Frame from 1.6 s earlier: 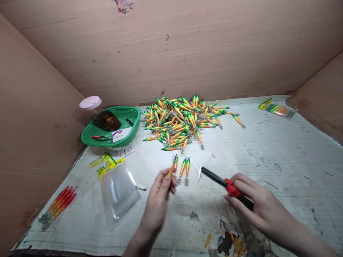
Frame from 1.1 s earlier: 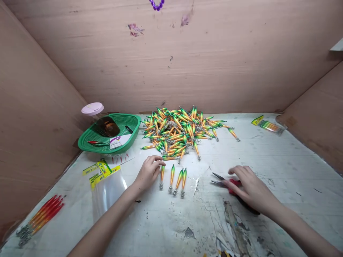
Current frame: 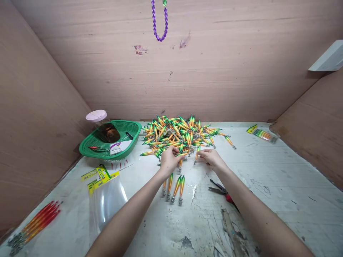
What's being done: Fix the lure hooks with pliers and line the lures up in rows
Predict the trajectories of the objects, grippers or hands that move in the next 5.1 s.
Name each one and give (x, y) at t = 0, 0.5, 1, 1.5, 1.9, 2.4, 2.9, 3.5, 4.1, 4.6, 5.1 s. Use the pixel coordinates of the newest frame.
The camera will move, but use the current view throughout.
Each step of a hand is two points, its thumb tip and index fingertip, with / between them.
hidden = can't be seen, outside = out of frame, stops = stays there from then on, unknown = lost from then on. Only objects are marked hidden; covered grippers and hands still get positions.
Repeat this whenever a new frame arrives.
red and black pliers: (228, 196) (228, 196) (228, 196) (228, 196) (228, 196) (228, 196) (229, 193) (224, 216) (217, 220) (222, 221) (222, 221)
green and orange squid lure: (180, 155) (178, 179) (180, 190) (181, 193) (153, 183) (160, 181) stops
green and orange squid lure: (197, 153) (211, 177) (207, 192) (199, 197) (197, 195) (189, 207) (176, 195) (177, 202) (178, 207) (183, 205) (182, 208)
left hand: (183, 156)/(177, 153) (178, 180)/(169, 162) (181, 184)/(179, 167) (181, 186)/(180, 169) (158, 176)/(154, 168) (197, 212)/(190, 190) (176, 194)/(168, 199) (180, 204)/(182, 202) (181, 212)/(184, 197) (180, 217)/(186, 195) (184, 212)/(189, 200)
right hand: (195, 150)/(195, 150) (209, 180)/(211, 179) (213, 188)/(203, 185) (203, 191)/(192, 186) (200, 189)/(190, 183) (196, 204)/(190, 202) (227, 208)/(231, 204) (226, 223)/(231, 233) (220, 231)/(222, 242) (224, 230)/(226, 240) (223, 231)/(224, 239)

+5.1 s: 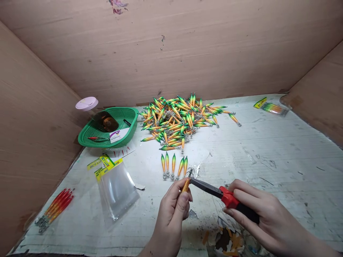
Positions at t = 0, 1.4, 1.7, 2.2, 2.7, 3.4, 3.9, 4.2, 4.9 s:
red and black pliers: (227, 198) hidden (257, 173) (224, 195) (226, 196) (223, 197) (222, 195) (223, 197) (228, 199)
green and orange squid lure: (185, 187) (159, 165) stops
green and orange squid lure: (170, 148) (169, 150) (164, 151) (188, 182) (187, 185) (183, 181) (184, 180) (183, 181) (186, 184)
left hand: (187, 191)/(192, 180) (167, 152)/(164, 151) (167, 151)/(163, 154) (186, 182)/(194, 184) (184, 184)/(194, 178) (180, 186)/(186, 175) (180, 187)/(185, 174) (180, 189)/(184, 176) (182, 192)/(188, 176)

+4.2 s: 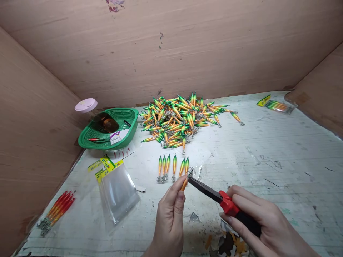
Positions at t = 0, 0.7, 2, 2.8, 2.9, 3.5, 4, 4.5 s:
red and black pliers: (227, 203) (231, 205) (237, 184) (239, 182) (238, 182) (236, 194) (227, 212) (227, 215)
green and orange squid lure: (184, 184) (188, 188) (150, 165) (152, 163) stops
green and orange squid lure: hidden hidden hidden (155, 128) (149, 128) (157, 141) (178, 165) (186, 171)
left hand: (181, 193)/(185, 179) (183, 197)/(189, 179) (152, 156)/(158, 157) (154, 127)/(153, 127) (151, 125)/(150, 126) (155, 139)/(159, 133) (178, 162)/(184, 148) (189, 170)/(194, 152)
right hand: (226, 212)/(231, 224) (233, 215)/(233, 224) (232, 191)/(234, 192) (232, 188)/(234, 189) (232, 188)/(233, 189) (232, 200)/(234, 206) (224, 225)/(227, 232) (226, 227)/(228, 234)

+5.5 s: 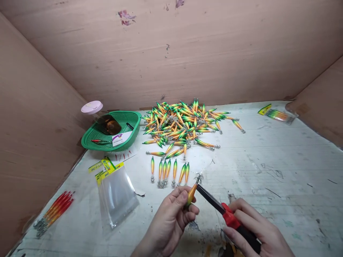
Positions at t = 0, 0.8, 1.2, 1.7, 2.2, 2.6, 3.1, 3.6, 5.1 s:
red and black pliers: (229, 216) (228, 221) (228, 222) (232, 223) (236, 223) (235, 224) (250, 206) (252, 197) (248, 196)
green and orange squid lure: (191, 195) (187, 206) (188, 197) (189, 199) (194, 200) (193, 199) (186, 181) (198, 173) (198, 173)
left hand: (191, 193)/(189, 192) (186, 195)/(196, 211) (189, 198)/(193, 203) (190, 202)/(195, 195) (192, 206)/(199, 194) (192, 204)/(200, 197) (183, 181)/(191, 180) (187, 152)/(186, 150) (195, 142)/(198, 135)
right hand: (224, 225)/(229, 236) (226, 233)/(230, 244) (225, 233)/(231, 245) (229, 234)/(236, 249) (238, 238)/(244, 248) (239, 234)/(247, 248) (246, 209)/(248, 219) (249, 200)/(250, 209) (243, 198)/(244, 207)

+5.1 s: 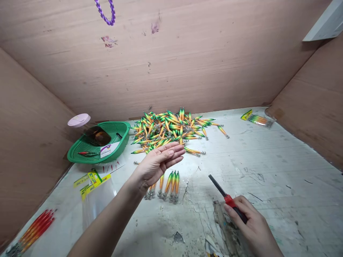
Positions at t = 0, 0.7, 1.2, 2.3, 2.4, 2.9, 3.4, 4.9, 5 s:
red and black pliers: (229, 202) (229, 202) (229, 202) (234, 214) (233, 217) (233, 218) (234, 222) (236, 218) (237, 219)
green and orange squid lure: hidden hidden hidden (193, 180) (193, 183) (196, 192) stops
left hand: (174, 152)/(178, 145) (183, 161)/(182, 153) (184, 155)/(182, 148) (196, 178)/(195, 180) (196, 182)/(197, 185) (197, 188)/(203, 194) (195, 189)/(203, 194) (195, 190)/(203, 194) (193, 192)/(201, 192)
right hand: (224, 204)/(227, 213) (224, 205)/(226, 214) (224, 205)/(227, 215) (230, 220)/(229, 230) (230, 222)/(231, 235) (229, 223)/(231, 235) (231, 232)/(235, 244) (234, 227)/(235, 240) (234, 227)/(235, 241)

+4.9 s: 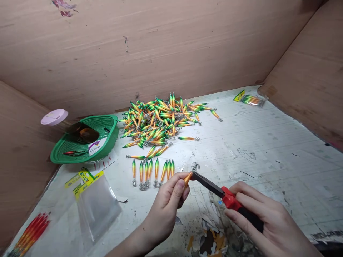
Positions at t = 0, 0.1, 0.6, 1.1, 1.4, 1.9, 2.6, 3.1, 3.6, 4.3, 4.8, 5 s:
red and black pliers: (229, 199) (230, 200) (231, 199) (231, 198) (232, 200) (228, 180) (232, 182) (233, 182) (231, 182) (230, 182) (226, 199) (226, 199)
green and orange squid lure: (187, 180) (187, 180) (187, 181) (189, 180) (188, 181) (176, 167) (175, 166) stops
green and orange squid lure: (187, 138) (187, 138) (187, 138) (187, 138) (187, 138) (187, 138) (196, 156) (193, 178) (187, 170) stops
green and orange squid lure: (161, 151) (161, 151) (161, 151) (161, 151) (161, 151) (161, 151) (161, 151) (161, 151) (161, 151) (171, 172) (184, 179) (181, 182)
left hand: (187, 178)/(197, 180) (185, 180)/(195, 178) (185, 184)/(193, 175) (183, 187)/(194, 177) (188, 185)/(197, 181) (176, 168)/(179, 172) (197, 153)/(200, 152) (193, 173)/(194, 183) (161, 152)/(162, 152) (178, 170)/(180, 171) (189, 181)/(195, 172) (185, 183)/(194, 171)
right hand: (227, 208)/(229, 219) (227, 208)/(228, 220) (229, 209)/(230, 219) (232, 208)/(233, 218) (230, 209)/(234, 218) (225, 185)/(228, 192) (229, 184)/(227, 189) (227, 186)/(227, 190) (226, 187)/(226, 188) (224, 186)/(225, 189) (223, 209)/(222, 214) (223, 206)/(221, 210)

